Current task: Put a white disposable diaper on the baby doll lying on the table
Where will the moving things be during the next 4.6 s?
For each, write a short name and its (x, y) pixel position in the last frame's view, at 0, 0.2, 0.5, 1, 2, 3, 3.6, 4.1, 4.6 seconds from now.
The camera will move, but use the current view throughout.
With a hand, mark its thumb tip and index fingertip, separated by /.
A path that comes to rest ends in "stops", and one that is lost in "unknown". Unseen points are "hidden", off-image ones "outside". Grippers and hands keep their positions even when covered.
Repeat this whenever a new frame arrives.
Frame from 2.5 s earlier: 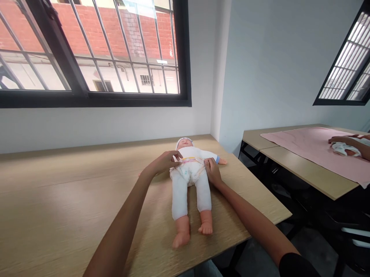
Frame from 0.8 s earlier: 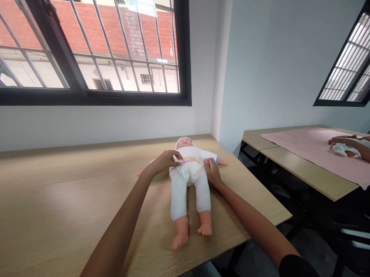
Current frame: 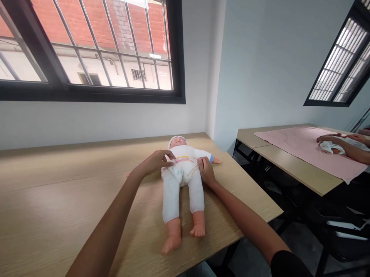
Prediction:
left hand: (174, 163)/(173, 163) (174, 163)/(173, 163) (174, 163)/(173, 162) (173, 163)/(174, 162) (173, 162)/(171, 160) (175, 156)/(174, 157) (169, 156)/(169, 156) (171, 165)/(171, 162) (173, 164)/(172, 161)

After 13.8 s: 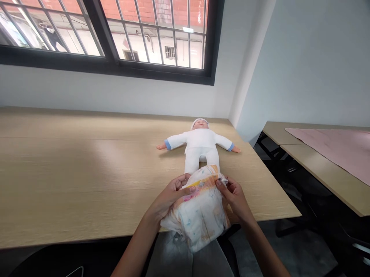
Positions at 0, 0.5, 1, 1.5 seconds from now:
right hand: (218, 182)/(215, 182) (221, 183)/(216, 184) (219, 182)/(218, 183) (211, 194)/(204, 189)

